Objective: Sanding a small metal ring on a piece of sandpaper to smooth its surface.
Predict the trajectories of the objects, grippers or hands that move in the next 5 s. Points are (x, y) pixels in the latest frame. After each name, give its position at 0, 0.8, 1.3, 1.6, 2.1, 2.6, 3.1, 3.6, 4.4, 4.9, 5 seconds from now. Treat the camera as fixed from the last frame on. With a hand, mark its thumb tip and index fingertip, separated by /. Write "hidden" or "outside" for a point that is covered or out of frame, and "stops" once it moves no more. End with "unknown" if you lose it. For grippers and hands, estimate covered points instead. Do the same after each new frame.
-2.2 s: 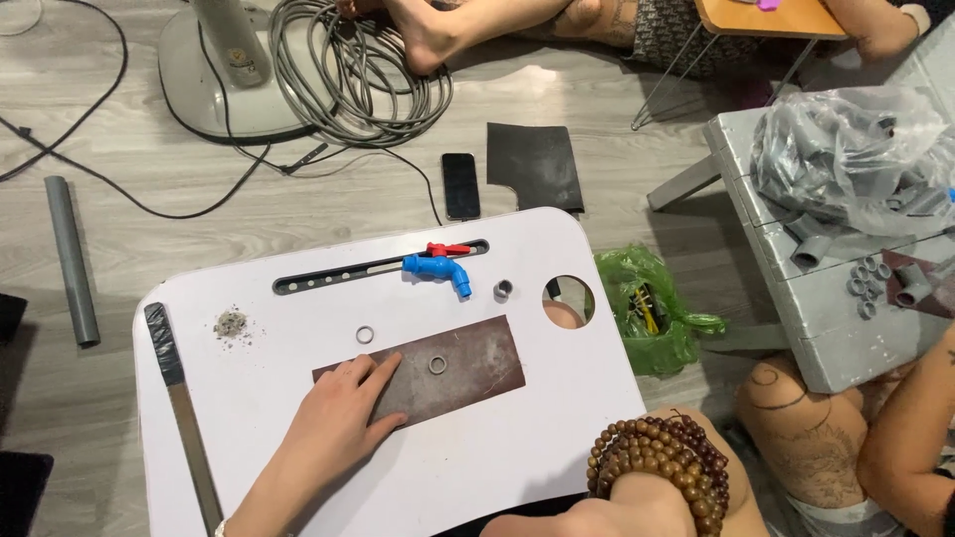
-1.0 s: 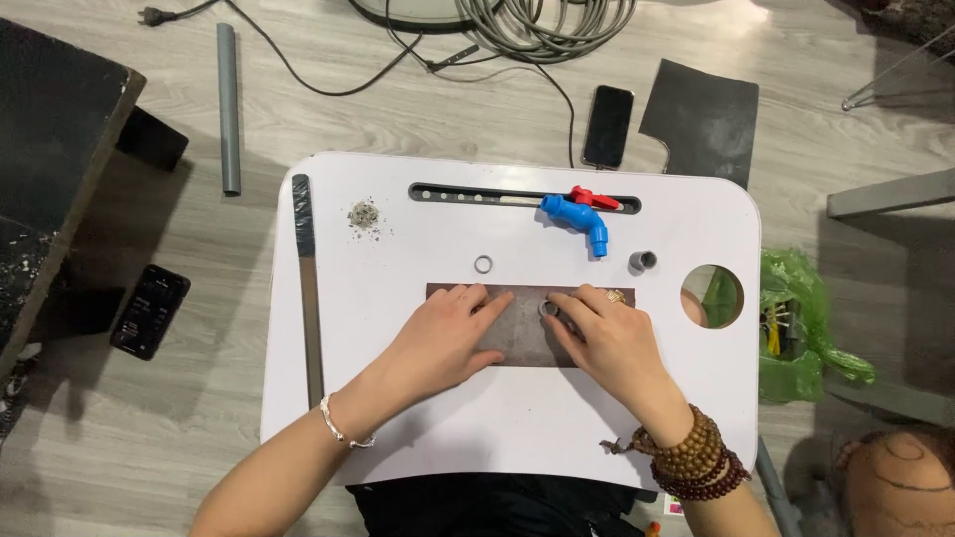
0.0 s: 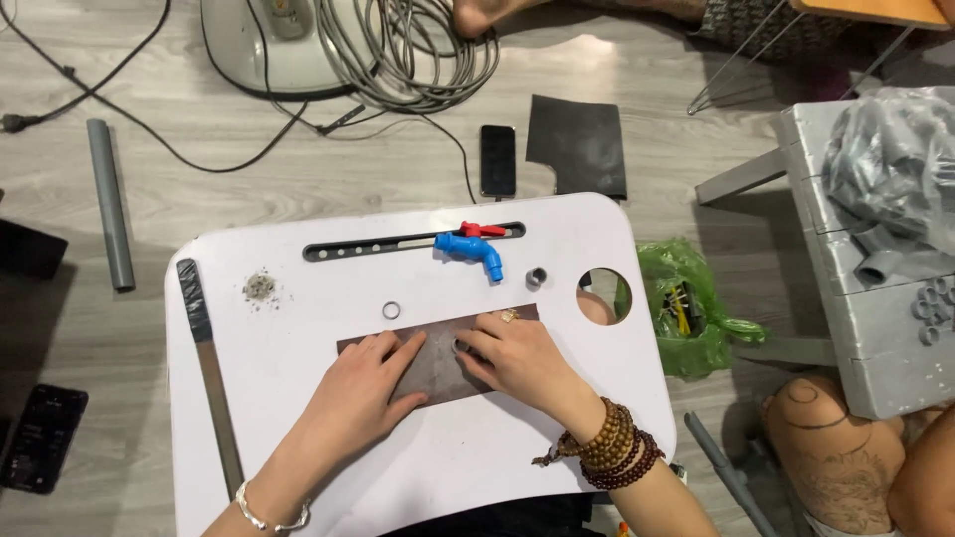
small gray ring: (461, 346) (466, 338) (464, 352) (461, 353) (462, 340) (468, 346) (465, 334) (466, 364) stops
right hand: (466, 351)/(463, 333) (468, 345)/(465, 330) (467, 363)/(462, 344) (466, 363)/(462, 345) (462, 356)/(458, 338) (472, 357)/(465, 339) (471, 352)/(461, 334) (469, 374)/(463, 357) (458, 372)/(468, 360) (458, 371)/(462, 357) (465, 375)/(466, 359)

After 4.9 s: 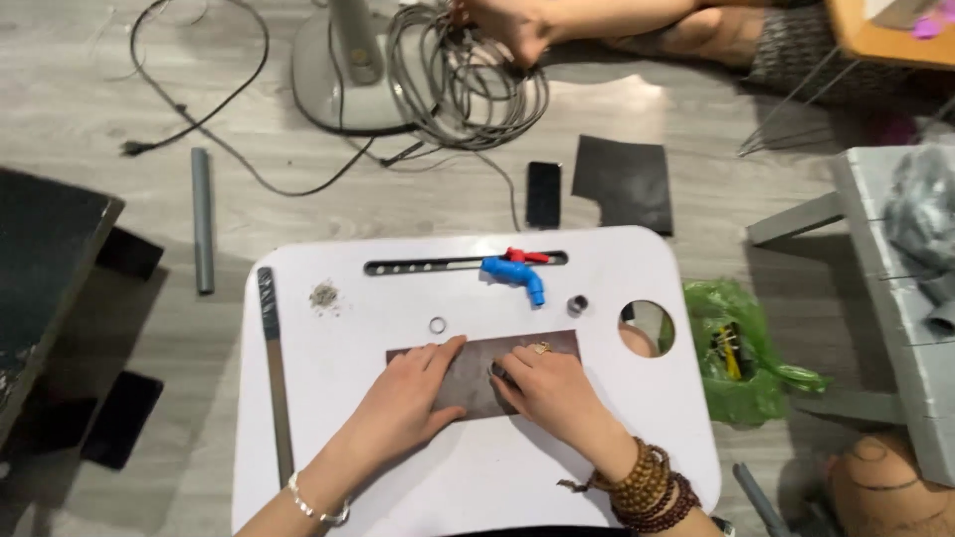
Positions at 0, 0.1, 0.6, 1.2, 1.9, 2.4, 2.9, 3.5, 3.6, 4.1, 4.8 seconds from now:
small gray ring: (500, 370) (501, 375) (485, 362) (487, 380) (477, 383) (461, 400) (482, 383) (469, 394) (485, 382) (473, 361) (480, 379)
left hand: (458, 411)/(460, 336) (455, 410)/(457, 337) (459, 417)/(453, 350) (462, 417)/(463, 353) (453, 428)/(467, 354) (453, 431)/(467, 356) (454, 432)/(466, 357) (453, 432)/(465, 357) (452, 432)/(465, 357) (451, 432)/(464, 355) (423, 376)/(432, 351)
right hand: (500, 379)/(504, 365) (505, 384)/(507, 368) (496, 382)/(495, 374) (498, 399)/(502, 392) (492, 406)/(492, 398) (481, 419)/(485, 417) (497, 405)/(497, 400) (488, 414)/(485, 409) (496, 404)/(497, 397) (492, 387)/(481, 376) (497, 398)/(493, 393)

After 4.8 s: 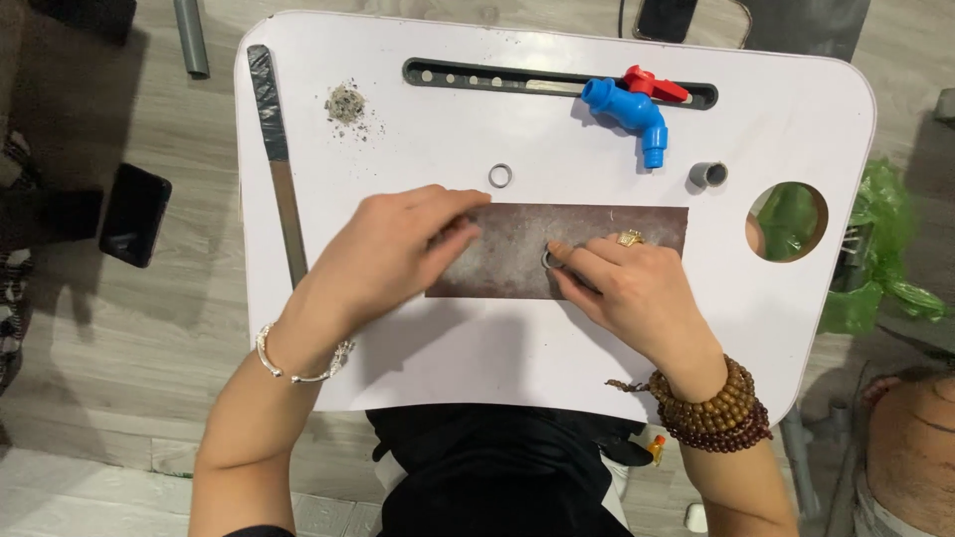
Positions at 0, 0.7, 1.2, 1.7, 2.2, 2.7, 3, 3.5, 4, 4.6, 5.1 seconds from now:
small gray ring: (552, 258) (547, 266) (547, 266) (547, 266) (547, 266) (530, 241) (511, 230) (468, 211) (466, 201) (552, 215) (537, 212)
left hand: (470, 233)/(485, 197) (472, 213)/(511, 203) (495, 376)/(492, 230) (503, 400)/(479, 226) (458, 384)/(479, 327) (455, 310)/(438, 270) (462, 299)/(447, 259) (464, 297)/(453, 258) (465, 298)/(452, 259) (465, 306)/(455, 267) (534, 326)/(521, 273)
right hand: (560, 265)/(556, 257) (550, 264)/(548, 230) (556, 283)/(564, 169) (577, 366)/(482, 247) (692, 257)/(729, 204) (538, 258)/(542, 221) (518, 239)/(517, 222) (486, 223)/(478, 205) (482, 212)/(484, 198) (558, 219)/(566, 205) (544, 226)/(546, 199)

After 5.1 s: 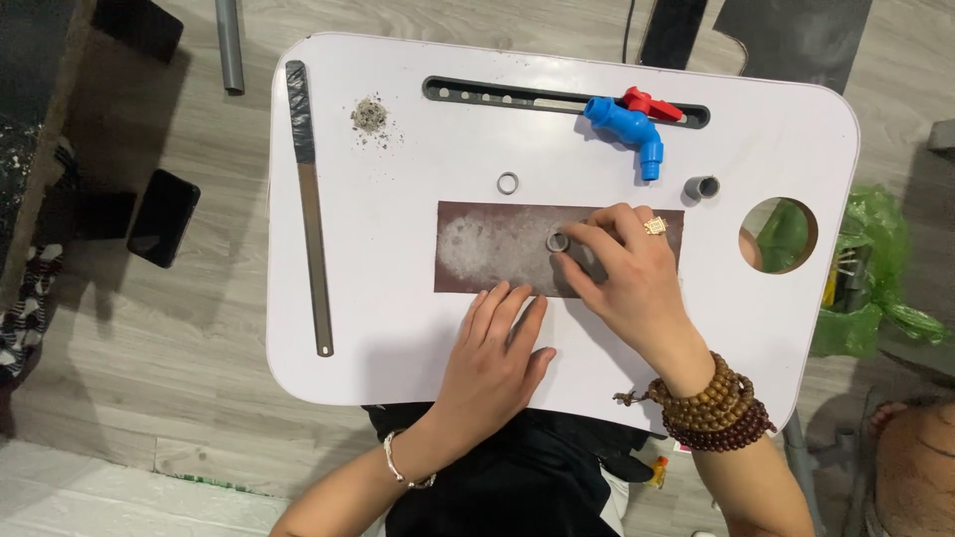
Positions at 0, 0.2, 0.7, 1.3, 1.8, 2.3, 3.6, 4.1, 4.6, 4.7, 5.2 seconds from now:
small gray ring: (558, 242) (553, 243) (551, 257) (565, 236) (553, 263) (557, 248) (539, 260) (555, 251) (548, 231) (541, 244) (554, 259)
left hand: (550, 351)/(539, 299) (546, 344)/(540, 295) (546, 345)/(540, 298) (554, 350)/(544, 294) (534, 389)/(537, 307) (515, 354)/(537, 306) (531, 371)/(535, 312) (526, 372)/(532, 313) (529, 385)/(537, 312) (527, 394)/(538, 311) (527, 401)/(537, 316)
right hand: (562, 255)/(565, 230) (555, 257)/(557, 237) (553, 266)/(557, 245) (563, 252)/(564, 236) (557, 276)/(557, 254) (559, 264)/(560, 241) (548, 273)/(545, 254) (558, 262)/(559, 243) (554, 246)/(551, 231) (551, 258)/(544, 240) (557, 272)/(556, 252)

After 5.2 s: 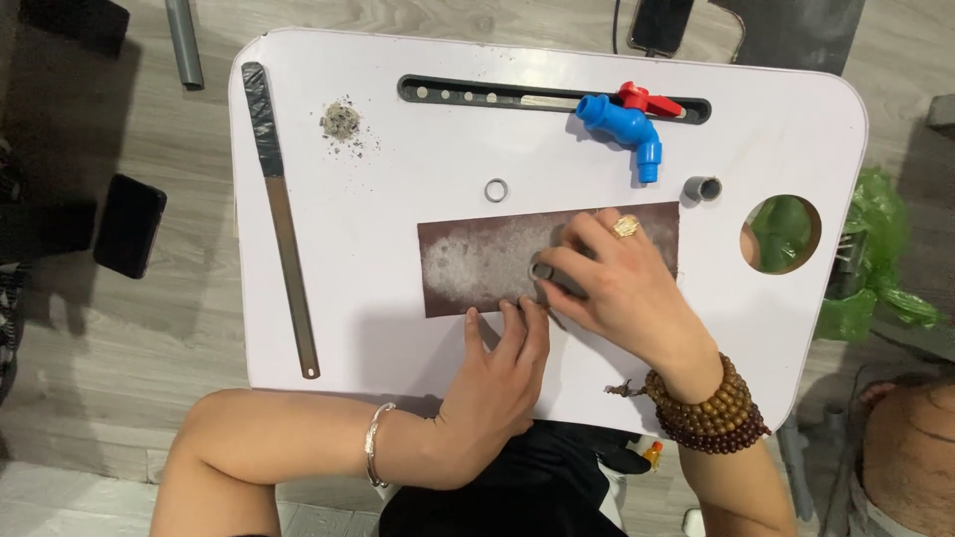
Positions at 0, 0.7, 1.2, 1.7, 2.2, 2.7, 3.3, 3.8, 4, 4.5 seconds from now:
small gray ring: (542, 270) (540, 268) (552, 239) (528, 253) (539, 275) (553, 265) (534, 250) (528, 262) (558, 261) (537, 247)
right hand: (546, 279)/(544, 259) (550, 277)/(545, 258) (552, 253)/(553, 230) (542, 263)/(534, 246) (544, 288)/(547, 268) (552, 276)/(558, 254) (542, 262)/(543, 242) (540, 275)/(538, 256) (559, 276)/(561, 256) (544, 260)/(544, 244)

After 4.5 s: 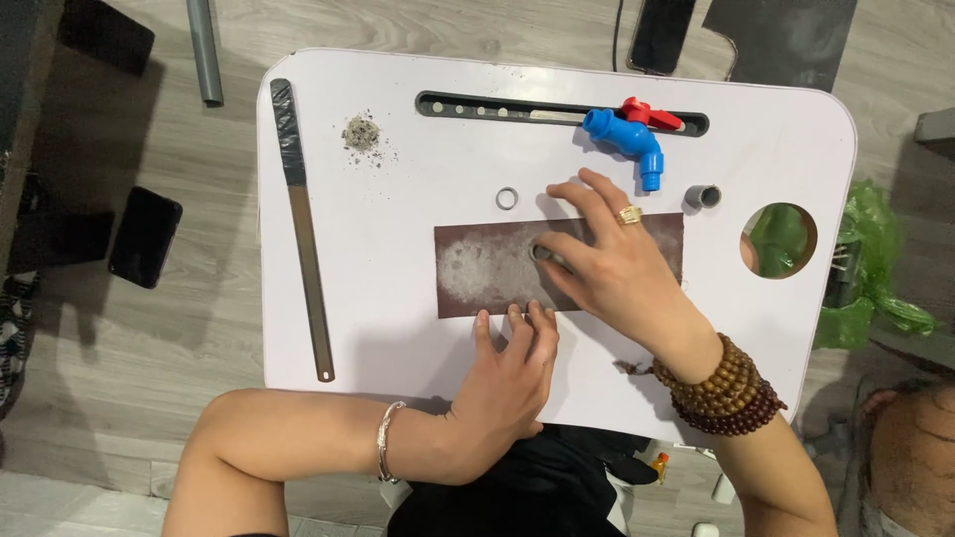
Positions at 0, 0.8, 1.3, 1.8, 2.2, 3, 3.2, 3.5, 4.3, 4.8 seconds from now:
small gray ring: (542, 251) (538, 252) (543, 276) (557, 255) (561, 251) (539, 255) (549, 260) (548, 260) (539, 241) (540, 279)
left hand: (531, 409)/(539, 318) (532, 412)/(538, 320) (530, 413)/(540, 321) (531, 413)/(540, 320) (533, 412)/(542, 319) (530, 412)/(538, 328) (532, 411)/(539, 325) (534, 404)/(539, 325) (534, 396)/(543, 322) (533, 383)/(535, 333)
right hand: (549, 264)/(548, 248) (544, 269)/(547, 250) (545, 288)/(556, 270) (554, 266)/(568, 250) (557, 268)/(569, 250) (540, 271)/(548, 253) (544, 275)/(553, 255) (546, 274)/(553, 251) (541, 259)/(546, 242) (544, 290)/(548, 267)

